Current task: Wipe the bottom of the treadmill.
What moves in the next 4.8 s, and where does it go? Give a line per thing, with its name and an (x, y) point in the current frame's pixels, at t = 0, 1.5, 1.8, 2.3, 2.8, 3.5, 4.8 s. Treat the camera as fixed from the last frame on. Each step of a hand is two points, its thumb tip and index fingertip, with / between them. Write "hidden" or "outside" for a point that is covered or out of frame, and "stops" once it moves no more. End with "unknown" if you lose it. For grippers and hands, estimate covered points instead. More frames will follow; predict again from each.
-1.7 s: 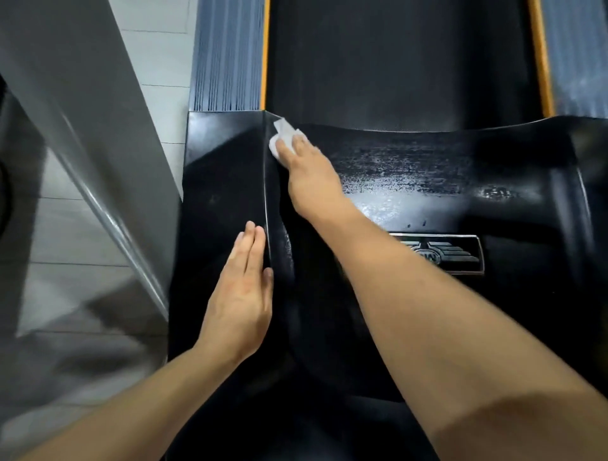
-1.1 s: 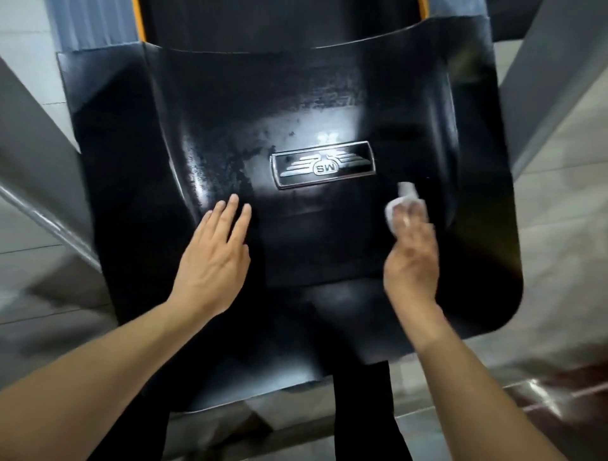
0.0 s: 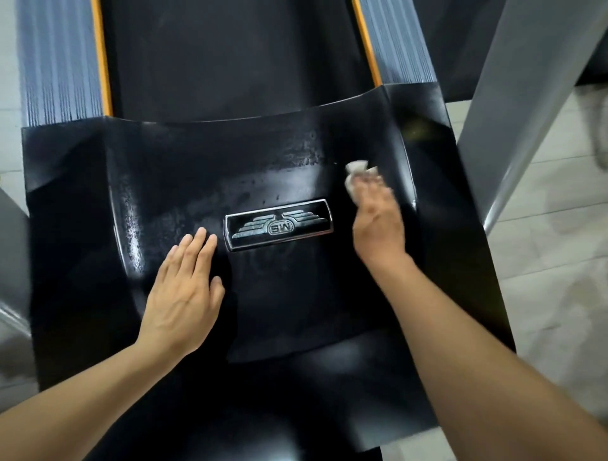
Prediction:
white cleaning wipe: (359, 178) (343, 131) (212, 197) (267, 213) (347, 240) (371, 146) (188, 301)
left hand: (213, 278)/(208, 239) (225, 250)/(217, 216) (213, 254)/(193, 216) (146, 324)/(117, 277) (152, 318)/(146, 278) (250, 240)/(240, 207) (173, 259)/(165, 223)
right hand: (368, 205)/(360, 175) (357, 164)/(343, 135) (221, 223)/(212, 197) (270, 246)/(265, 218) (336, 271)/(337, 241) (380, 175)/(369, 151) (191, 340)/(171, 314)

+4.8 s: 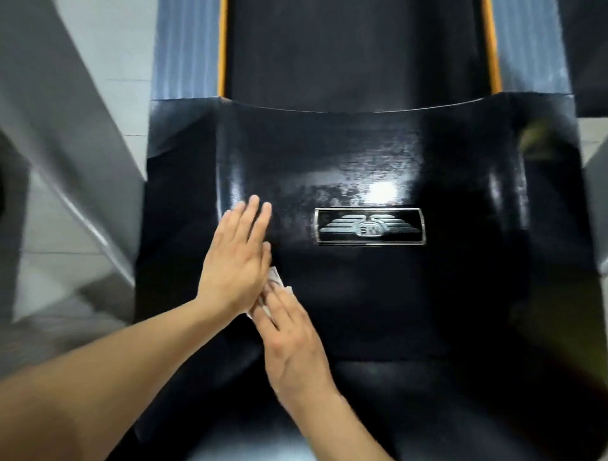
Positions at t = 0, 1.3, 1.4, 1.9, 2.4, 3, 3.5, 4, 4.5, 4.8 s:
white cleaning wipe: (273, 284) (142, 137) (171, 115) (189, 131) (137, 226) (197, 220) (183, 287) (186, 323) (241, 444) (209, 446)
left hand: (265, 242)/(261, 206) (165, 289)/(155, 248) (164, 289)/(154, 249) (161, 303)/(148, 265) (143, 332)/(141, 288) (94, 314)/(133, 279) (100, 316)/(142, 281) (117, 324)/(160, 300) (149, 355)/(186, 339) (155, 360)/(196, 341)
right hand: (270, 322)/(256, 293) (157, 167)/(148, 154) (187, 143)/(181, 122) (203, 172)/(195, 134) (145, 262)/(139, 226) (201, 262)/(203, 225) (180, 328)/(185, 292) (173, 357)/(185, 329) (203, 444)/(237, 446) (171, 459)/(202, 451)

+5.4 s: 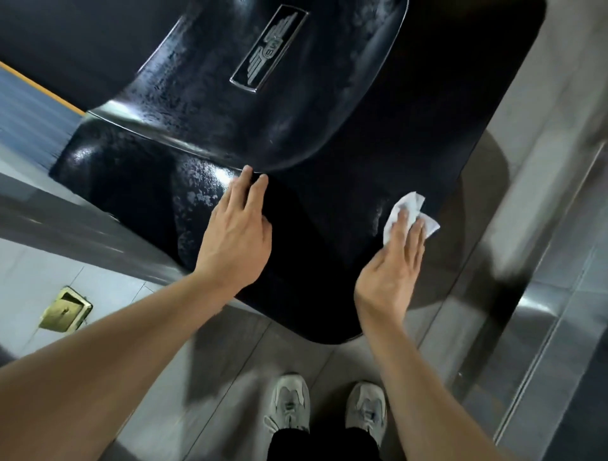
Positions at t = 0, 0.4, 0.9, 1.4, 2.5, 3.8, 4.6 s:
white cleaning wipe: (409, 216) (246, 136) (410, 238) (431, 184) (399, 113) (492, 86) (399, 22)
left hand: (259, 216)/(259, 174) (255, 218)/(257, 177) (260, 225)/(259, 179) (298, 201)/(305, 154) (305, 204)/(308, 142) (342, 154)/(349, 95) (349, 110)/(350, 79)
right hand: (394, 255)/(412, 213) (259, 156)/(248, 144) (386, 278)/(412, 232) (409, 215)/(434, 179) (388, 153)/(391, 115) (473, 119)/(497, 84) (407, 58)/(400, 19)

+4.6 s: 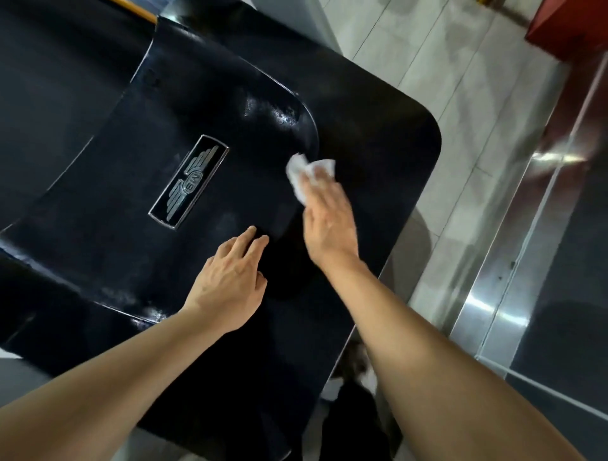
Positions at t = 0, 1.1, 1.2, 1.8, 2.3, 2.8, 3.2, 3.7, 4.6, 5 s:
white cleaning wipe: (309, 175) (382, 123) (420, 113) (361, 80) (293, 93) (274, 76) (262, 45) (227, 43) (244, 79) (295, 51)
left hand: (260, 269)/(264, 231) (327, 201)/(295, 150) (332, 191)/(290, 138) (332, 186)/(282, 135) (333, 182)/(280, 132) (284, 124)/(250, 101) (249, 104)/(219, 87) (240, 92)/(211, 74) (229, 101)/(200, 89) (258, 101)/(235, 82)
right hand: (317, 207)/(310, 172) (387, 153)/(379, 119) (420, 136)/(418, 113) (371, 107)/(352, 81) (323, 111)/(295, 102) (302, 92)/(273, 80) (281, 56)/(256, 45) (252, 47)/(226, 45) (265, 85)/(240, 87) (312, 69)/(292, 56)

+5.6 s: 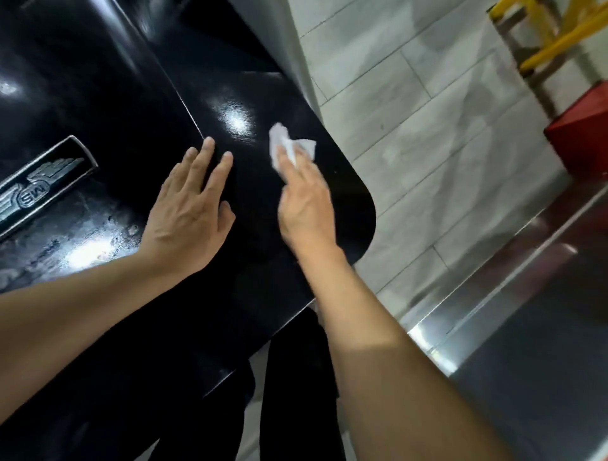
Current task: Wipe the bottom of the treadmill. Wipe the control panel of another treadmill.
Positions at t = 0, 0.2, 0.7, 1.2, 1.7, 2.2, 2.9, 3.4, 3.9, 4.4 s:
white cleaning wipe: (289, 147) (373, 195) (327, 288) outside hidden hidden hidden hidden hidden hidden
left hand: (222, 203)/(221, 153) (225, 225)/(248, 183) (241, 257)/(266, 214) unknown
right hand: (298, 189)/(288, 150) (369, 233)/(374, 196) (323, 318)/(323, 281) outside unknown

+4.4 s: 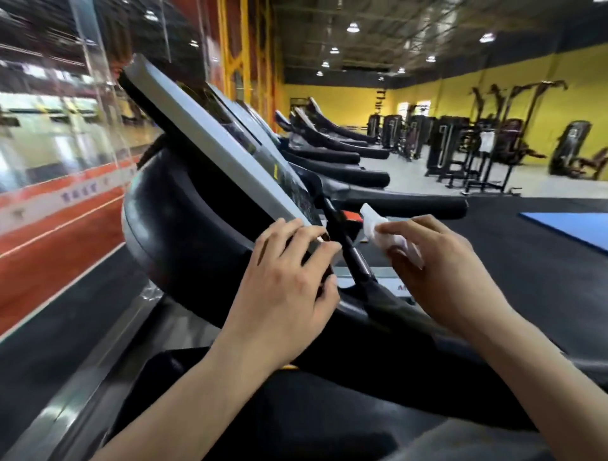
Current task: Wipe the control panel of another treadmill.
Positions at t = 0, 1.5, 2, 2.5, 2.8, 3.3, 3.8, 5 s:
white cleaning wipe: (384, 235) (143, 50) (178, 80) (217, 100) (209, 107) (246, 126) (251, 150) (276, 161)
left hand: (327, 275)/(329, 248) (254, 151)/(226, 106) (251, 154)/(221, 114) (245, 156)/(222, 112) (245, 158)/(220, 119) (233, 168)/(214, 129) (249, 176)/(246, 160) (264, 200)/(257, 147)
right hand: (389, 253)/(376, 232) (176, 79)/(152, 58) (208, 110)/(184, 86) (233, 121)/(215, 104) (235, 136)/(212, 114) (256, 143)/(243, 132) (268, 171)/(251, 155) (291, 174)/(277, 170)

